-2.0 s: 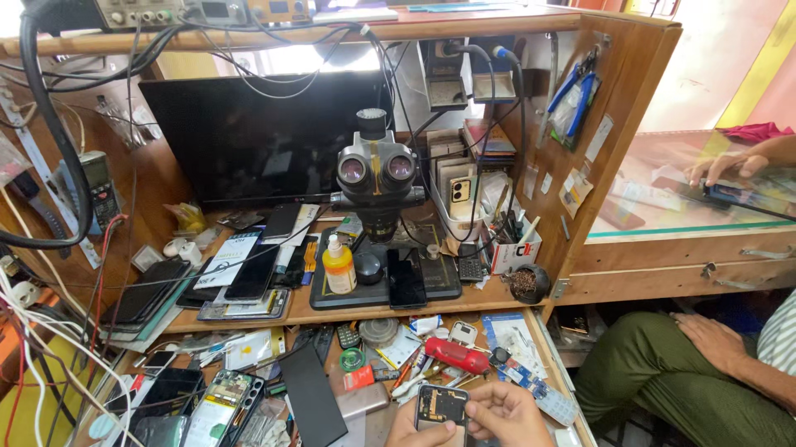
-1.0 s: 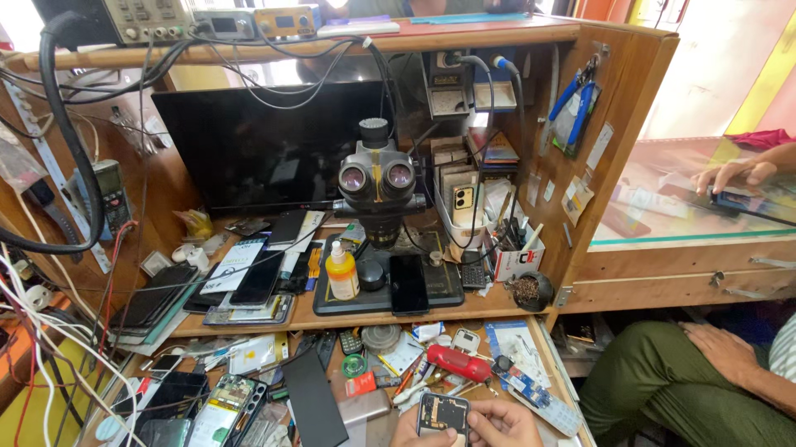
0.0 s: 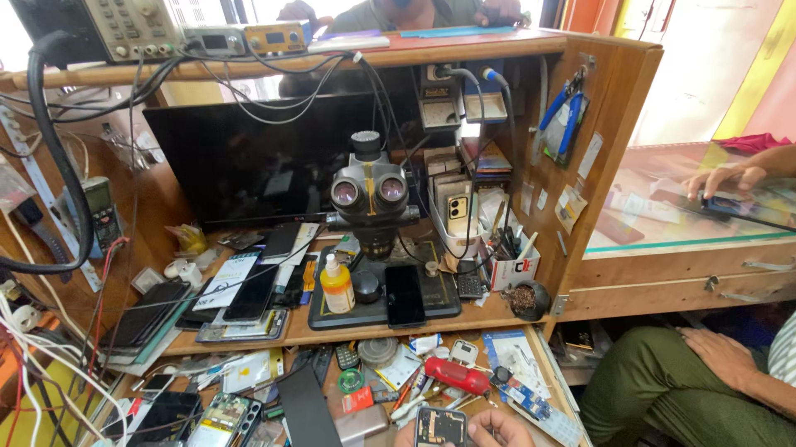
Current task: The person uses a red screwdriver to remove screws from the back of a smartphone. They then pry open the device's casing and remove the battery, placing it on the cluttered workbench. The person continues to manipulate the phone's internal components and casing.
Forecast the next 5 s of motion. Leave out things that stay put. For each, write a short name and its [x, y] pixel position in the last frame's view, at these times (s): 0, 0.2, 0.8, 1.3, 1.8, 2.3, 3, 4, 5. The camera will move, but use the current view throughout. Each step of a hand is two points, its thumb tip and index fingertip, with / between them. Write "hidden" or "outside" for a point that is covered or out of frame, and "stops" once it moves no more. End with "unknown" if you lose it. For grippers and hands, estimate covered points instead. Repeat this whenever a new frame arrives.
smartphone body with battery: [439, 430] [432, 425] [435, 438] [437, 400] [425, 405] [435, 428] stops
phone inner back casing with metallic sheet: [439, 430] [432, 425] [435, 438] [437, 400] [425, 405] [435, 428] stops
left hand: [450, 438]/[453, 411] [440, 426]/[441, 401] [433, 417]/[427, 394] [439, 409]/[430, 383] [430, 411]/[425, 391] [436, 423]/[429, 390] [445, 446]/[439, 414] [446, 432]/[448, 410] [432, 429]/[427, 406]
right hand: [469, 425]/[469, 423] [472, 423]/[475, 415] [473, 416]/[467, 413] [463, 424]/[465, 399] [423, 406]/[436, 387] [427, 412]/[427, 400] [445, 424]/[460, 413] [443, 428]/[462, 412] [453, 442]/[479, 431]

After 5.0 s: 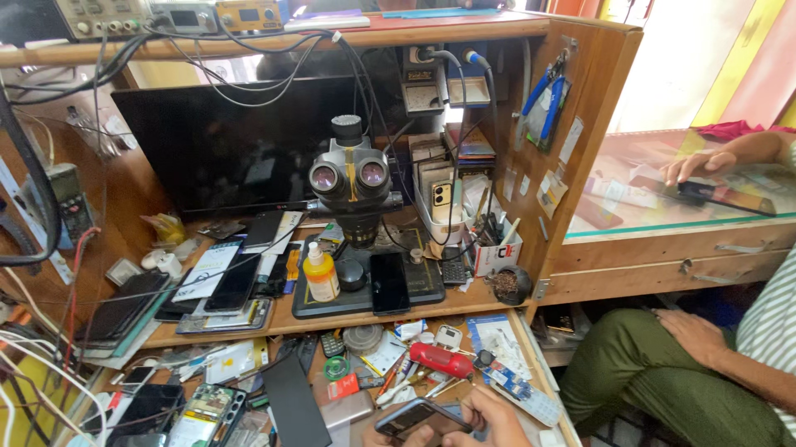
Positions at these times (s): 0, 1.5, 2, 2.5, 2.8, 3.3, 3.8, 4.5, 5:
smartphone body with battery: [423, 423] [403, 391] [399, 392] [398, 392] [393, 388] [388, 391] [459, 396] [464, 393] [440, 390]
phone inner back casing with metallic sheet: [423, 423] [403, 391] [399, 392] [398, 392] [393, 388] [388, 391] [459, 396] [464, 393] [440, 390]
left hand: [423, 421]/[417, 398] [417, 384]/[413, 369] [411, 380]/[406, 362] [403, 379]/[403, 366] [397, 376]/[391, 360] [396, 382]/[389, 362] [444, 414]/[440, 383] [451, 406]/[446, 366] [442, 398]/[417, 354]
right hand: [444, 434]/[471, 423] [450, 397]/[461, 411] [440, 402]/[453, 404] [441, 400]/[443, 413] [425, 411]/[428, 411] [422, 410]/[421, 405] [496, 383]/[505, 374] [479, 394]/[502, 380] [452, 397]/[469, 383]

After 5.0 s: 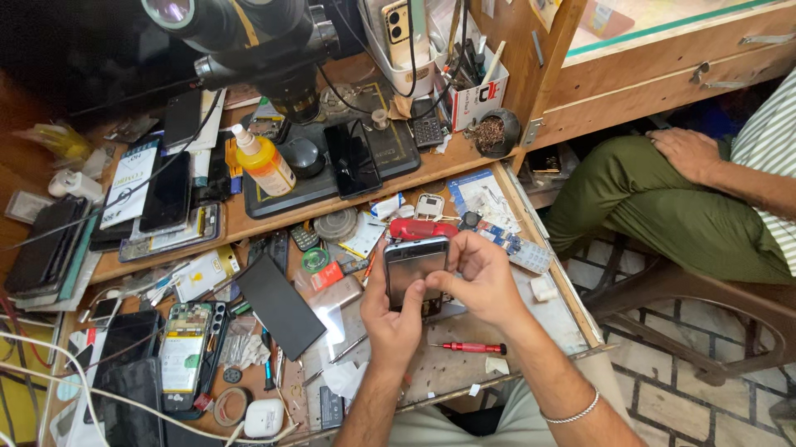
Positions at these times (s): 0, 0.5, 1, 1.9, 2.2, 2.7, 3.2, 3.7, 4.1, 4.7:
smartphone body with battery: [417, 274] [398, 266] [383, 271] [373, 274] [375, 267] [377, 259] [376, 262] [399, 283] [402, 295] [396, 293]
phone inner back casing with metallic sheet: [417, 274] [398, 266] [383, 271] [373, 274] [375, 267] [377, 259] [376, 262] [399, 283] [402, 295] [396, 293]
left hand: [419, 283]/[385, 241] [405, 270]/[358, 235] [385, 269]/[359, 253] [371, 272]/[337, 257] [369, 274]/[343, 257] [374, 268]/[343, 253] [337, 258]/[396, 232] [366, 254]/[418, 245] [379, 256]/[420, 253] [378, 249]/[421, 251]
right hand: [431, 279]/[450, 263] [418, 302]/[437, 289] [407, 305]/[434, 296] [410, 295]/[432, 282] [415, 290]/[439, 281] [421, 280]/[441, 273] [435, 267]/[444, 264] [402, 263]/[406, 216] [404, 281]/[397, 232] [392, 285]/[385, 233]

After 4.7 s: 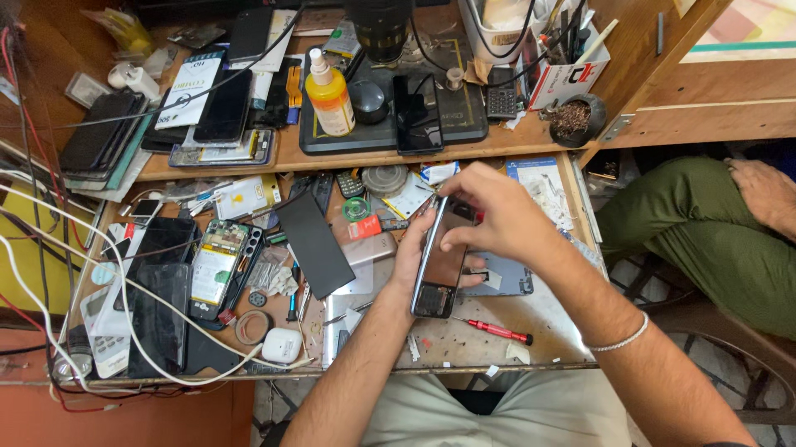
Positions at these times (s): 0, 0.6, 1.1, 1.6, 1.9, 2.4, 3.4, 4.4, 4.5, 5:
smartphone body with battery: [442, 257] [439, 250] [442, 242] [456, 225] [425, 227] [420, 232] [412, 236] [400, 229] [402, 229] [408, 232]
phone inner back casing with metallic sheet: [442, 257] [434, 251] [437, 243] [452, 225] [423, 226] [423, 230] [420, 233] [408, 226] [409, 226] [418, 229]
left hand: [430, 211]/[471, 222] [425, 208]/[464, 216] [434, 220]/[460, 217] [432, 215]/[456, 235] [406, 208]/[449, 217] [374, 210]/[432, 197] [359, 226]/[425, 197] [346, 233]/[394, 192] [350, 232]/[397, 194] [350, 228]/[405, 192]
right hand: [443, 247]/[448, 193] [442, 260]/[439, 198] [418, 313]/[425, 277] [399, 311]/[413, 293] [411, 309]/[422, 282] [432, 294]/[456, 246] [442, 275]/[467, 259] [435, 267]/[443, 262] [438, 264]/[447, 261] [454, 267]/[464, 265]

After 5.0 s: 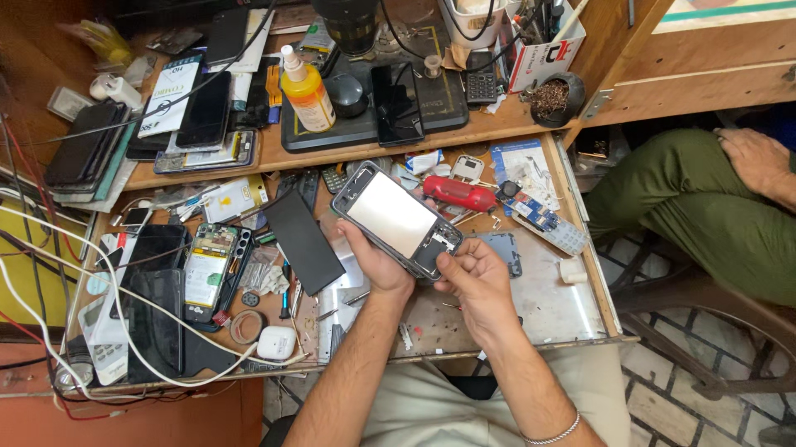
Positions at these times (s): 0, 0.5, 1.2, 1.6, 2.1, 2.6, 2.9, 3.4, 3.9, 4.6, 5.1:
smartphone body with battery: [396, 223] [391, 226] [402, 233] [385, 222] [330, 232] [383, 217] [437, 201] [451, 239] [459, 245] [434, 220] [430, 214]
phone inner back casing with metallic sheet: [397, 220] [398, 221] [445, 205] [536, 159] [430, 210] [397, 206] [376, 203] stops
left hand: [336, 223]/[390, 183] [335, 223]/[393, 186] [353, 212]/[403, 187] [325, 214]/[393, 183] [303, 217]/[322, 188] [353, 209]/[373, 180] [397, 212]/[420, 189] [415, 214]/[482, 225] [422, 227]/[484, 248] [410, 222]/[457, 221] [431, 234]/[439, 199]
right hand: [444, 256]/[454, 254] [445, 257]/[451, 244] [501, 231]/[497, 217] [568, 211]/[575, 200] [464, 229]/[460, 221] [457, 213]/[449, 197] [483, 203]/[488, 172] [484, 210]/[493, 189] [474, 229]/[480, 220] [431, 255]/[436, 243] [431, 256]/[430, 255]

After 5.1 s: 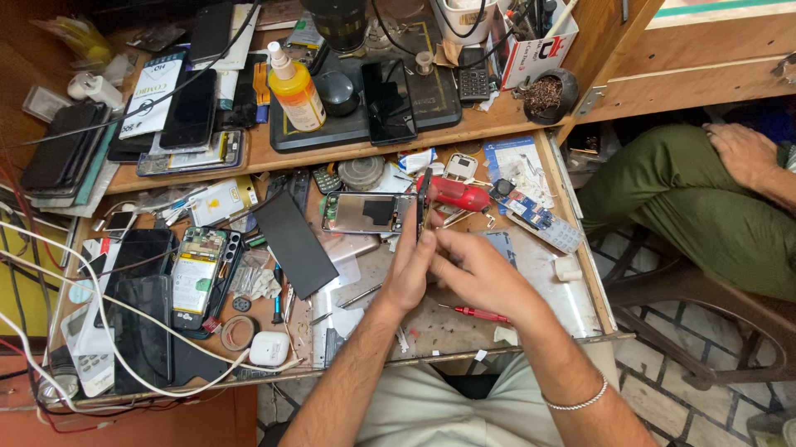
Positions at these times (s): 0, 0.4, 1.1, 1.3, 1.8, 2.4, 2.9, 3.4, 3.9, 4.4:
smartphone body with battery: [423, 214] [424, 214] [391, 232] [393, 220] [408, 217] [429, 214] [445, 233] [424, 221] [446, 241] [463, 210]
left hand: [424, 234]/[432, 197] [412, 226]/[441, 208] [404, 232]/[386, 199] [421, 224]/[393, 201] [438, 204]/[400, 204] [435, 232]/[427, 191] [453, 249]/[439, 189] [429, 234]/[412, 188] [450, 241]/[443, 197] [451, 246]/[447, 205]
right hand: [425, 256]/[424, 254] [422, 259]/[429, 268] [419, 258]/[419, 245] [435, 236]/[434, 236] [454, 205]/[456, 196] [450, 246]/[448, 237] [462, 249]/[460, 250] [455, 261]/[458, 256] [456, 258]/[455, 258] [466, 228]/[460, 225]

